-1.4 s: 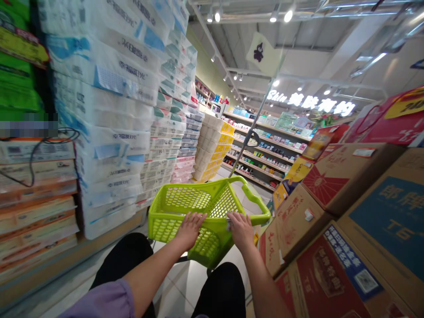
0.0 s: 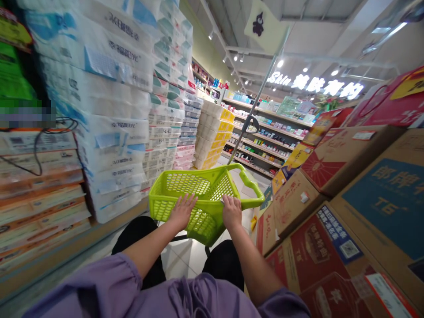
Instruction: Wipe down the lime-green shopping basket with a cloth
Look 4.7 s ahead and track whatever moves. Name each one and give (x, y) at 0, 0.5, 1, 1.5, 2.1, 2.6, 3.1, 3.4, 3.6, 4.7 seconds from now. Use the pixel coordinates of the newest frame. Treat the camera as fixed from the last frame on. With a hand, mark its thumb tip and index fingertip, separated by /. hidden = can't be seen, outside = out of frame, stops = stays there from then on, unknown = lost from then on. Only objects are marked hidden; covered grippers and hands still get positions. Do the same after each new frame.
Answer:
small grey-white cloth: (224, 202) (204, 203) (217, 203) (206, 203) (216, 208) (182, 203) (198, 208) (201, 206) (202, 202) (204, 221)
left hand: (185, 214)/(196, 199) (182, 213)/(191, 198) (183, 213)/(191, 198) (192, 210)/(196, 195) (211, 209)/(217, 200) (177, 203)/(186, 197) (193, 209)/(199, 197) (193, 208)/(205, 200) (199, 207)/(206, 201) (197, 229)/(210, 223)
right hand: (226, 205)/(223, 197) (209, 210)/(202, 200) (219, 211)/(212, 203) (212, 208)/(207, 196) (222, 209)/(220, 198) (223, 208)/(219, 199) (215, 212)/(213, 202) (228, 207)/(224, 200) (230, 208)/(230, 200) (221, 208)/(222, 201)

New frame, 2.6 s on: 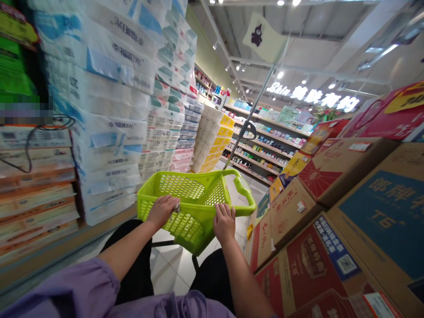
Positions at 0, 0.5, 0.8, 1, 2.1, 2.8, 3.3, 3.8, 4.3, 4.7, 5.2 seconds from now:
small grey-white cloth: (176, 207) (192, 212) (195, 211) (197, 207) (198, 226) (185, 216) (186, 217) (189, 213) (196, 205) (198, 208) (193, 202)
left hand: (171, 207)/(181, 200) (187, 213)/(194, 201) (188, 213)/(200, 205) (193, 212)/(201, 206) (190, 236)/(204, 229) (183, 225)/(188, 211) (188, 228)/(194, 215) (189, 226)/(203, 218) (201, 218)/(209, 207) (205, 210)/(205, 203) (195, 199)/(200, 199)
right hand: (218, 214)/(214, 205) (210, 218)/(208, 207) (223, 213)/(220, 206) (225, 214)/(226, 205) (216, 214)/(217, 207) (210, 212)/(212, 204) (208, 213)/(210, 204) (209, 214)/(210, 201) (212, 213)/(210, 202) (235, 207)/(233, 214) (214, 211)/(209, 213)

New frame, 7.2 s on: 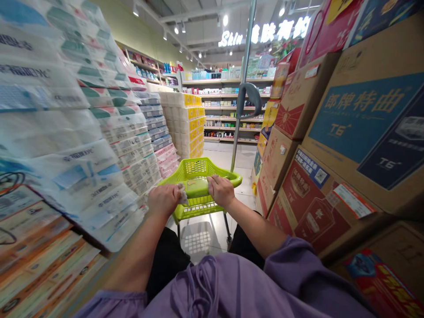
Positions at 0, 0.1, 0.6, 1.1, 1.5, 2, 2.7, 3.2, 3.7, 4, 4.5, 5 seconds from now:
small grey-white cloth: (181, 194) (179, 196) (178, 197) (177, 197) (178, 197) (192, 199) (186, 194) (154, 193) (186, 193) (190, 192) (178, 189) (174, 187)
left hand: (176, 189)/(174, 194) (175, 190)/(174, 194) (178, 194)/(174, 193) (180, 195)/(177, 189) (179, 197)/(177, 187) (187, 200)/(189, 188) (186, 194)/(184, 185) (155, 194)/(155, 180) (189, 199)/(187, 189) (189, 196)/(188, 188) (180, 190)/(179, 186) (179, 190)/(177, 184)
right hand: (209, 185)/(207, 178) (210, 188)/(209, 180) (222, 183)/(223, 190) (208, 190)/(206, 183) (202, 195)/(201, 184) (214, 192)/(212, 182) (212, 191)/(209, 183) (211, 193)/(208, 184) (213, 192)/(209, 183) (210, 193)/(207, 184) (207, 195)/(204, 184) (206, 196)/(203, 185)

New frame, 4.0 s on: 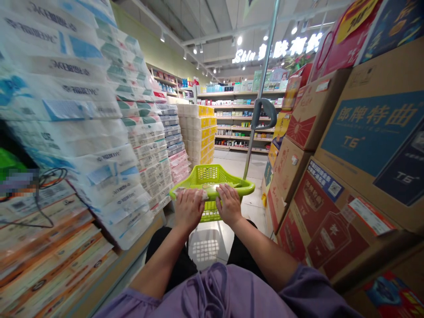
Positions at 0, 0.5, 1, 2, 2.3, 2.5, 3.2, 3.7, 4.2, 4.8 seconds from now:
small grey-white cloth: (200, 195) (189, 192) (185, 189) (196, 192) (202, 194) (213, 189) (205, 196) (211, 188) (204, 188) (212, 193)
left hand: (199, 199)/(198, 191) (190, 193)/(190, 189) (190, 193)/(188, 187) (205, 194)/(205, 183) (207, 189)/(208, 177) (203, 191)/(201, 180) (191, 189)/(190, 184) (193, 191)/(194, 187) stops
right hand: (218, 198)/(216, 189) (215, 199)/(214, 189) (215, 200)/(213, 189) (211, 199)/(211, 187) (210, 198)/(209, 186) (211, 194)/(213, 182) (203, 200)/(202, 188) (212, 193)/(208, 184) (208, 193)/(200, 186) (200, 202)/(194, 194)

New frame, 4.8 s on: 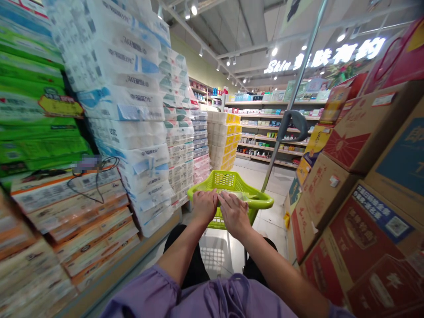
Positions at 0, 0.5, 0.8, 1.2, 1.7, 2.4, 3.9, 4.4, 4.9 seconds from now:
small grey-white cloth: (237, 199) (230, 195) (248, 200) (235, 194) (233, 195) (248, 200) (233, 208) (229, 210) (234, 210)
left hand: (217, 195)/(217, 190) (218, 193)/(218, 189) (218, 193)/(218, 189) (218, 192)/(218, 189) (219, 192)/(219, 189) (218, 193)/(218, 189) (215, 198)/(219, 203) stops
right hand: (224, 206)/(219, 196) (224, 205)/(219, 193) (247, 200)/(244, 191) (231, 202)/(226, 192) (229, 203)/(225, 193) (247, 200)/(244, 192) (235, 206)/(229, 200) (226, 209)/(221, 200) (231, 205)/(226, 200)

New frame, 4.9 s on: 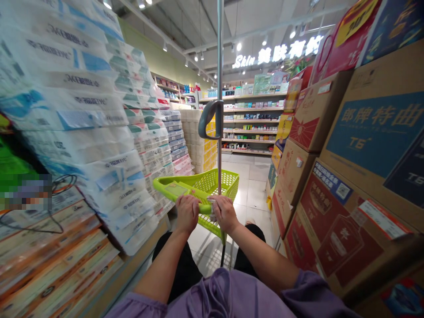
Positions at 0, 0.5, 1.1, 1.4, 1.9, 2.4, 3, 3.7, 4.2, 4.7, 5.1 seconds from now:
small grey-white cloth: (215, 208) (216, 207) (209, 205) (207, 207) (192, 199) (189, 195) (177, 199) (169, 200) (176, 198) (179, 203) (183, 206)
left hand: (195, 202)/(201, 206) (200, 203)/(207, 202) (204, 211)/(211, 203) (207, 207)/(208, 201) (191, 200)/(196, 193) (187, 194)/(191, 187) (174, 192)/(177, 193) (165, 191)/(169, 195) (177, 197)/(181, 193) (198, 205)/(203, 199) (207, 209)/(213, 202)
right hand: (213, 204)/(207, 200) (216, 202)/(211, 199) (218, 192)/(213, 183) (218, 201)/(213, 204) (220, 200)/(220, 207) (213, 201)/(218, 206) (225, 202)/(229, 209) (224, 201)/(226, 208) (218, 203)/(220, 210) (215, 204)/(217, 210) (214, 204)/(217, 210)

